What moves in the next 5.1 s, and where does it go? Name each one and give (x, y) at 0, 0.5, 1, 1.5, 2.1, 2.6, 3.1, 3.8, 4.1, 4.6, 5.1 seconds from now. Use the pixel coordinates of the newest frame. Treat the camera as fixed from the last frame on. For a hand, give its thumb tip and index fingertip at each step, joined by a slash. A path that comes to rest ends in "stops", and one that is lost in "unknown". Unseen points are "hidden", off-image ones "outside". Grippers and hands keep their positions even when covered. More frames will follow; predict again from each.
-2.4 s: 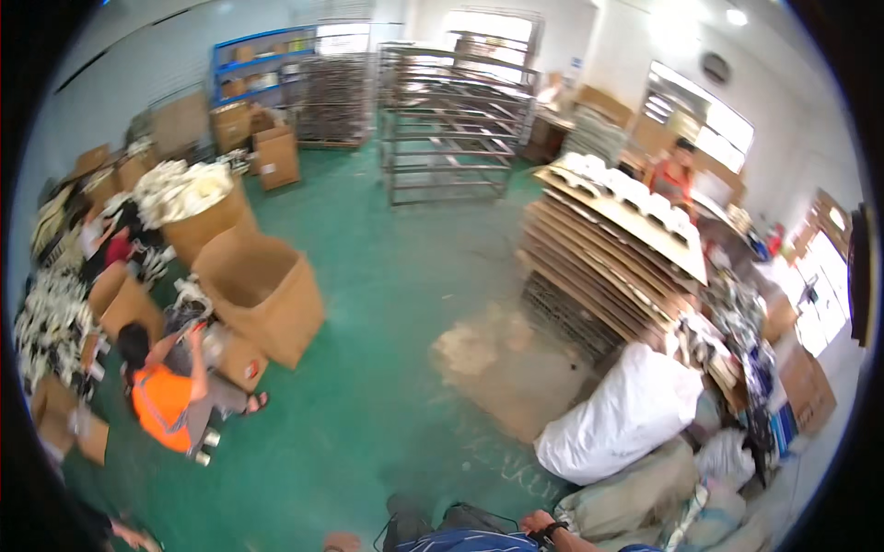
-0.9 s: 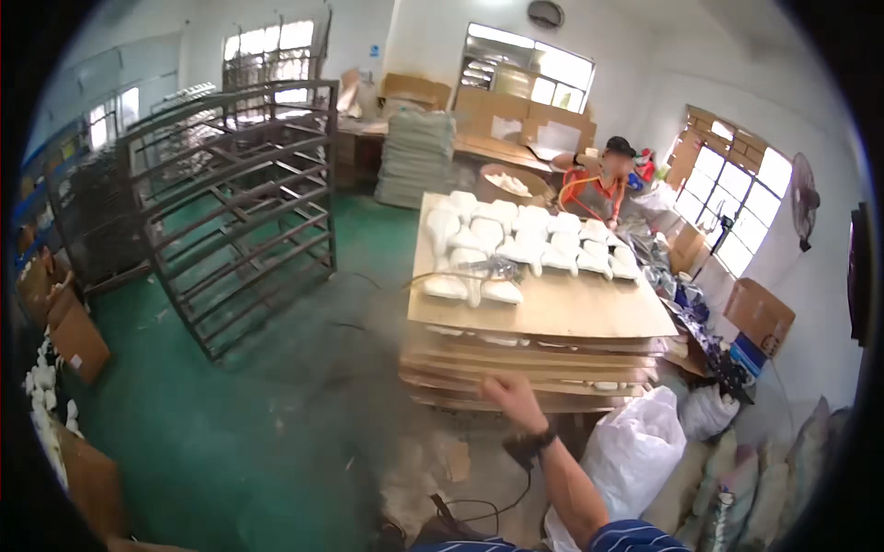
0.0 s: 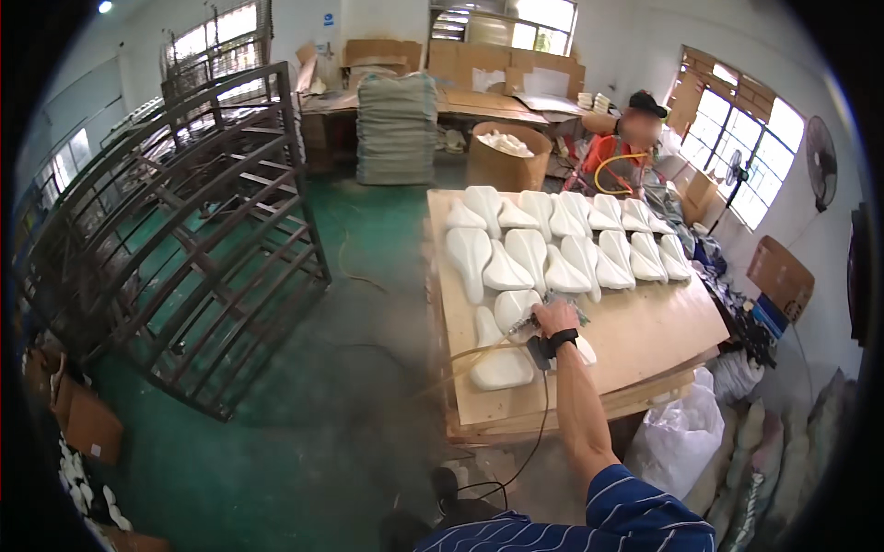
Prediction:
metal spray gun with green nozzle and yellow hoses: (555, 312) (582, 298) (389, 419) (471, 492) (557, 549) (745, 476) (829, 360) (806, 381) (822, 400) (827, 359) (727, 366)
left hand: outside (300, 511)/(298, 507) (300, 478)/(298, 467) (423, 543)/(415, 531) (600, 537)/(605, 518) (630, 538)/(640, 478) (604, 495)/(611, 477) (416, 496)/(400, 505) (413, 450)/(408, 473) (419, 488)/(403, 496) (455, 512)/(442, 515)
right hand: (537, 305)/(550, 312) (577, 312)/(570, 312) (475, 441)/(481, 442) (445, 507)/(449, 483) (572, 539)/(565, 526) (710, 484)/(722, 429) (802, 378)/(814, 320) (807, 418)/(802, 370) (753, 472)/(757, 423) (707, 509)/(717, 465) (717, 407)/(711, 352)

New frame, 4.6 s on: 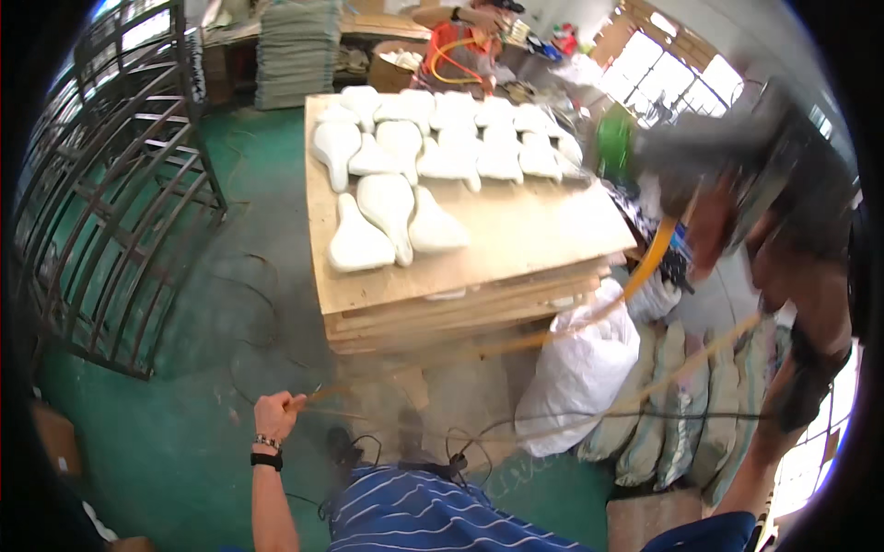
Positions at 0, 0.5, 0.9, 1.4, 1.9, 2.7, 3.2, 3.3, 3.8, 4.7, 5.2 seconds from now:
metal spray gun with green nozzle and yellow hoses: (725, 159) (549, 164) (556, 209) (585, 228) (595, 231) (602, 239) (628, 243) (630, 284) (637, 238) (643, 251) (646, 246)
left hand: (289, 404)/(278, 416) (333, 427)/(323, 432) (334, 435)/(325, 440) (346, 428)/(337, 434) (353, 427)/(345, 431) (366, 421)/(357, 425) (362, 424)/(361, 424) (365, 423)/(363, 424) (375, 418)/(365, 420) (385, 419)/(371, 423) (390, 414)/(384, 417)
right hand: (585, 404)/(585, 343) (553, 251)/(531, 181) (549, 275)/(519, 203) (585, 282)/(570, 207) (592, 286)/(579, 210) (602, 271)/(584, 209) (625, 287)/(616, 228) (635, 312)/(620, 257) (632, 266)/(626, 215) (637, 288)/(636, 233) (649, 276)/(638, 229)

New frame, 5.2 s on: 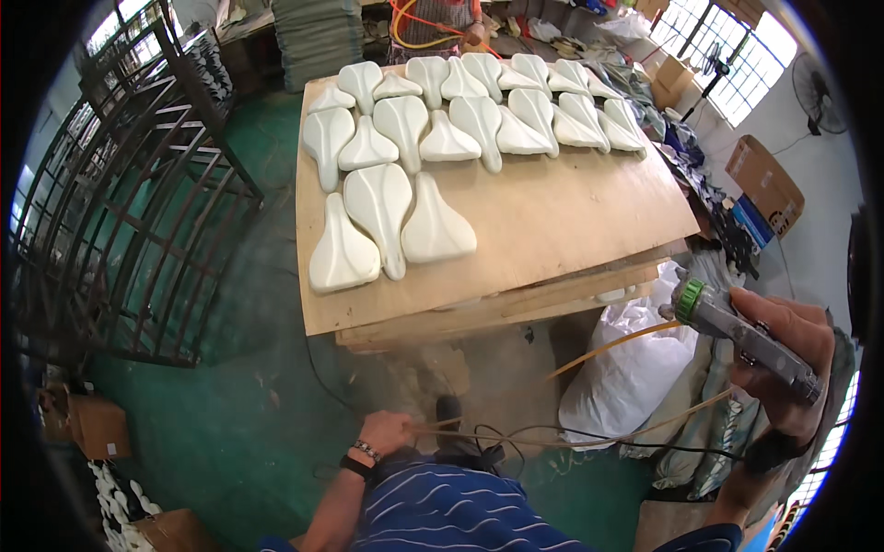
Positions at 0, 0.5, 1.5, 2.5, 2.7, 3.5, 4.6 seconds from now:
metal spray gun with green nozzle and yellow hoses: (743, 335) (739, 366) (558, 453) (311, 22) (314, 49) (324, 81) (411, 40)
left hand: (410, 427)/(405, 428) (438, 428)/(431, 428) (423, 440)/(407, 440) (400, 455)/(388, 448) (401, 451)/(390, 444) (405, 441)/(390, 436) (411, 445)/(393, 438)
right hand: (729, 394)/(737, 297) (726, 402)/(732, 321) (577, 477)/(550, 423) (326, 78)/(317, 10) (316, 86)/(304, 36) (332, 112)/(317, 63) (412, 87)/(398, 39)

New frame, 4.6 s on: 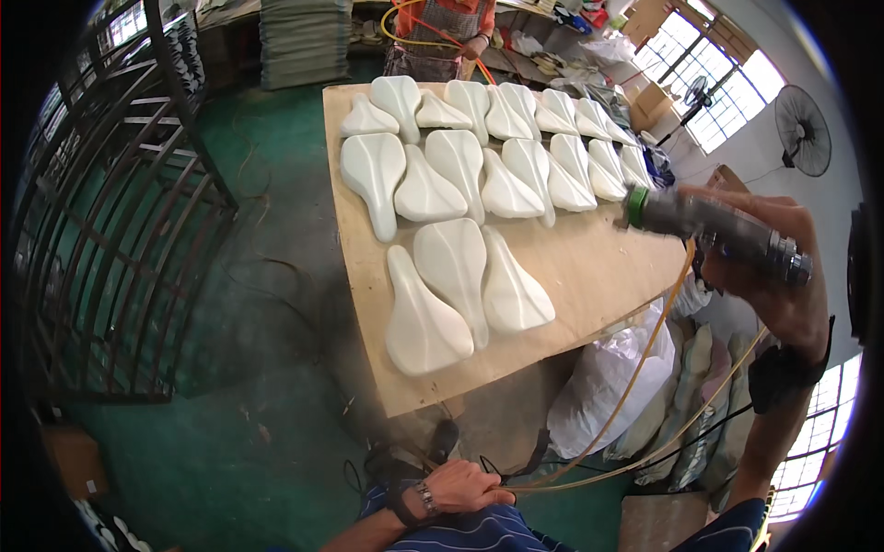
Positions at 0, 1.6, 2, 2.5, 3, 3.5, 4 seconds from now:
metal spray gun with green nozzle and yellow hoses: (716, 229) (622, 489) (650, 466) (683, 397) (661, 361) hidden hidden
light plywood board with white foam saddles: (504, 228) (504, 228) (504, 228) (504, 228) (504, 228) (504, 228) (532, 219)
left hand: (511, 499)/(478, 493) (476, 509)/(455, 514) (510, 484)/(498, 486) (565, 425)/(552, 426) (574, 411)/(561, 406) (620, 344)/(610, 351) (587, 322)/(589, 334)
right hand: (709, 281)/(686, 198) (620, 499)/(624, 488) (650, 473)/(655, 460) (683, 416)/(687, 410) (664, 369)/(664, 371) (639, 330)/(635, 333) (667, 257)/(658, 262)

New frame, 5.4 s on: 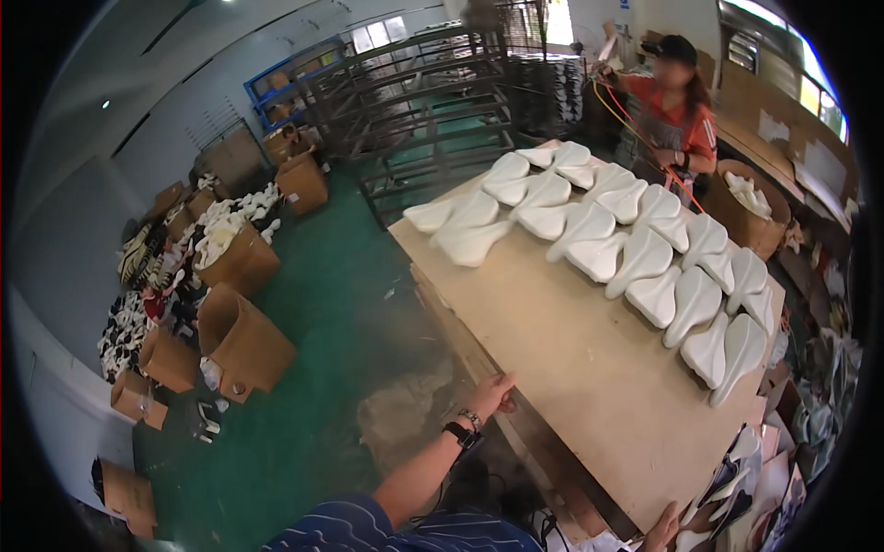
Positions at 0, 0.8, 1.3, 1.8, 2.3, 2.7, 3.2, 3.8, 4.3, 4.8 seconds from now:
light plywood board with white foam saddles: (594, 297) (598, 289) (604, 293) (570, 278) (557, 236) (499, 169) (434, 60) (394, 71) (362, 67) (368, 61)
left hand: (513, 373)/(506, 392) (514, 373)/(514, 390) (517, 373)/(513, 384) (506, 345)/(510, 366) (512, 307)/(513, 325) (446, 199)/(443, 220) (386, 74)/(386, 89) (355, 84)/(355, 92) (329, 81)/(330, 86) (324, 75)/(332, 78)
right hand: (676, 511)/(673, 497) (667, 527)/(673, 504) (662, 527)/(677, 507) (687, 532)/(686, 520) (736, 533)/(730, 528) (758, 393)/(757, 376) (630, 244)/(635, 235) (492, 128)/(509, 128) (373, 89)/(402, 87) (418, 56)/(428, 55)

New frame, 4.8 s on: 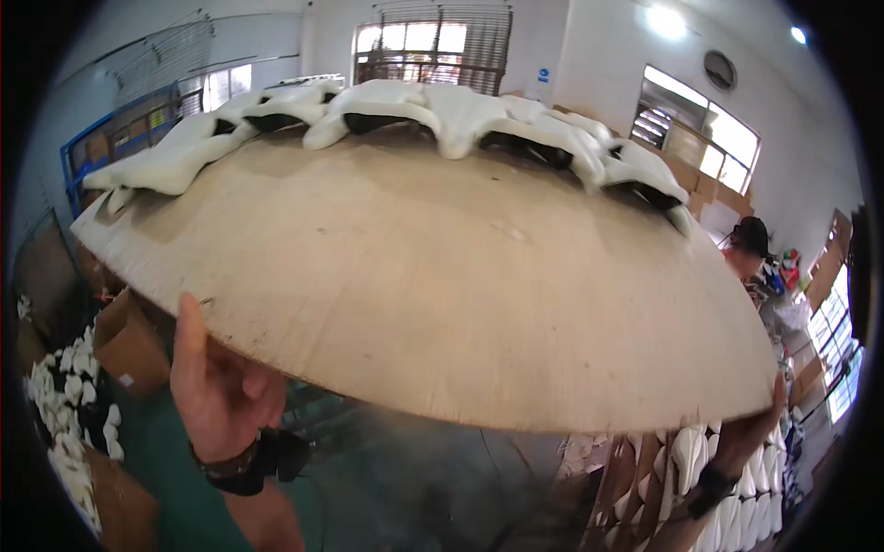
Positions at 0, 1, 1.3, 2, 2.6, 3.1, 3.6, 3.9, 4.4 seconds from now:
light plywood board with white foam saddles: (435, 221) (443, 112) (417, 118) hidden hidden hidden hidden hidden hidden
left hand: (187, 293)/(254, 328) (362, 135)/(375, 164) (365, 134)/(376, 155) (402, 359)/(407, 366) outside outside outside outside unknown
right hand: (781, 377)/(765, 352) (469, 177)/(493, 139) (569, 403)/(572, 365) outside unknown

